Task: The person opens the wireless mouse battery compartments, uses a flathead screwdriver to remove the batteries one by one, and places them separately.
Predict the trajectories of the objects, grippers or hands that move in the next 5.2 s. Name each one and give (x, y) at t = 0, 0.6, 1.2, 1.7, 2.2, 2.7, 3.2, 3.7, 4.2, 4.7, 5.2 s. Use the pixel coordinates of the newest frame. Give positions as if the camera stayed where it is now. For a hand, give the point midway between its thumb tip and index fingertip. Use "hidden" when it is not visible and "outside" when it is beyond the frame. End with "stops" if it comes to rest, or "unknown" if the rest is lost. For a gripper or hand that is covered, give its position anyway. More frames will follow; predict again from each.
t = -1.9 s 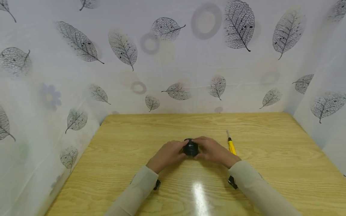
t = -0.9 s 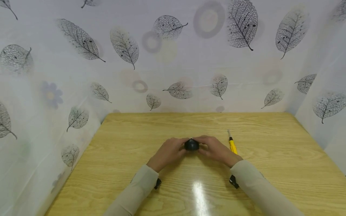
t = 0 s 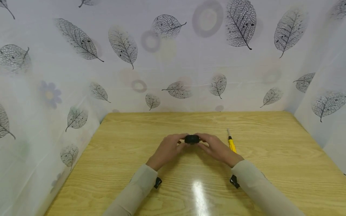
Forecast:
black wireless mouse: (192, 140) (193, 141) (192, 142) (192, 144) (192, 145) stops
left hand: (190, 141) (191, 139) (190, 136) (190, 134) (189, 134) (189, 135) (189, 135) (190, 138) (190, 140) stops
right hand: (194, 141) (194, 140) (194, 136) (193, 136) (192, 137) (193, 136) (191, 137) (193, 136) (193, 136) (192, 134) (192, 133)

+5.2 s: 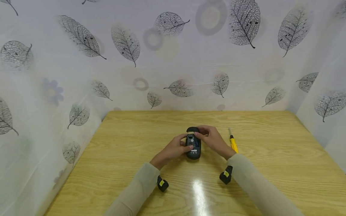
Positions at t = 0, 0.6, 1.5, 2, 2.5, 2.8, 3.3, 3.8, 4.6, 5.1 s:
black battery cover: (194, 130) (197, 126) (202, 131) stops
right hand: (194, 131) (198, 127) (203, 131) (204, 132) (204, 132) (204, 132) (205, 132) (206, 131) (216, 130) (225, 134)

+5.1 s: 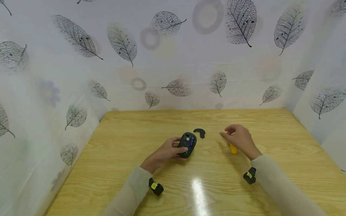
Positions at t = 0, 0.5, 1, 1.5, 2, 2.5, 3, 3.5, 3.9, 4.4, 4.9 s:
yellow-handled flathead screwdriver: (232, 146) (232, 146) (233, 142) (232, 141) (231, 140) (232, 138) (230, 137) (227, 138) (225, 140) (221, 141) (218, 141)
right hand: (223, 133) (229, 139) (231, 144) (232, 147) (234, 146) (235, 142) (234, 139) (232, 138) (231, 137) (229, 138) (225, 139)

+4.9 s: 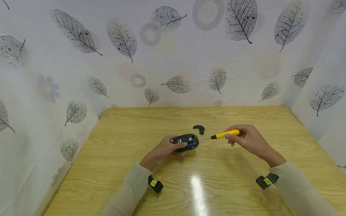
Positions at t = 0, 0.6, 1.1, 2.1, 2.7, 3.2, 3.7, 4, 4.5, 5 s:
yellow-handled flathead screwdriver: (218, 136) (215, 137) (213, 138) (213, 139) (214, 140) (214, 141) stops
right hand: (225, 135) (220, 136) (218, 137) (218, 138) (219, 139) (219, 140) (221, 142) stops

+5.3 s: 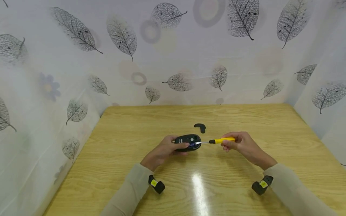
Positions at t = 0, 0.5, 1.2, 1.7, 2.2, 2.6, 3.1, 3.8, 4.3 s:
yellow-handled flathead screwdriver: (217, 141) (217, 141) (217, 141) (217, 140) (222, 135) (224, 131) (226, 129) stops
right hand: (222, 142) (222, 141) (221, 142) (223, 141) (227, 136) (230, 133) (233, 133) stops

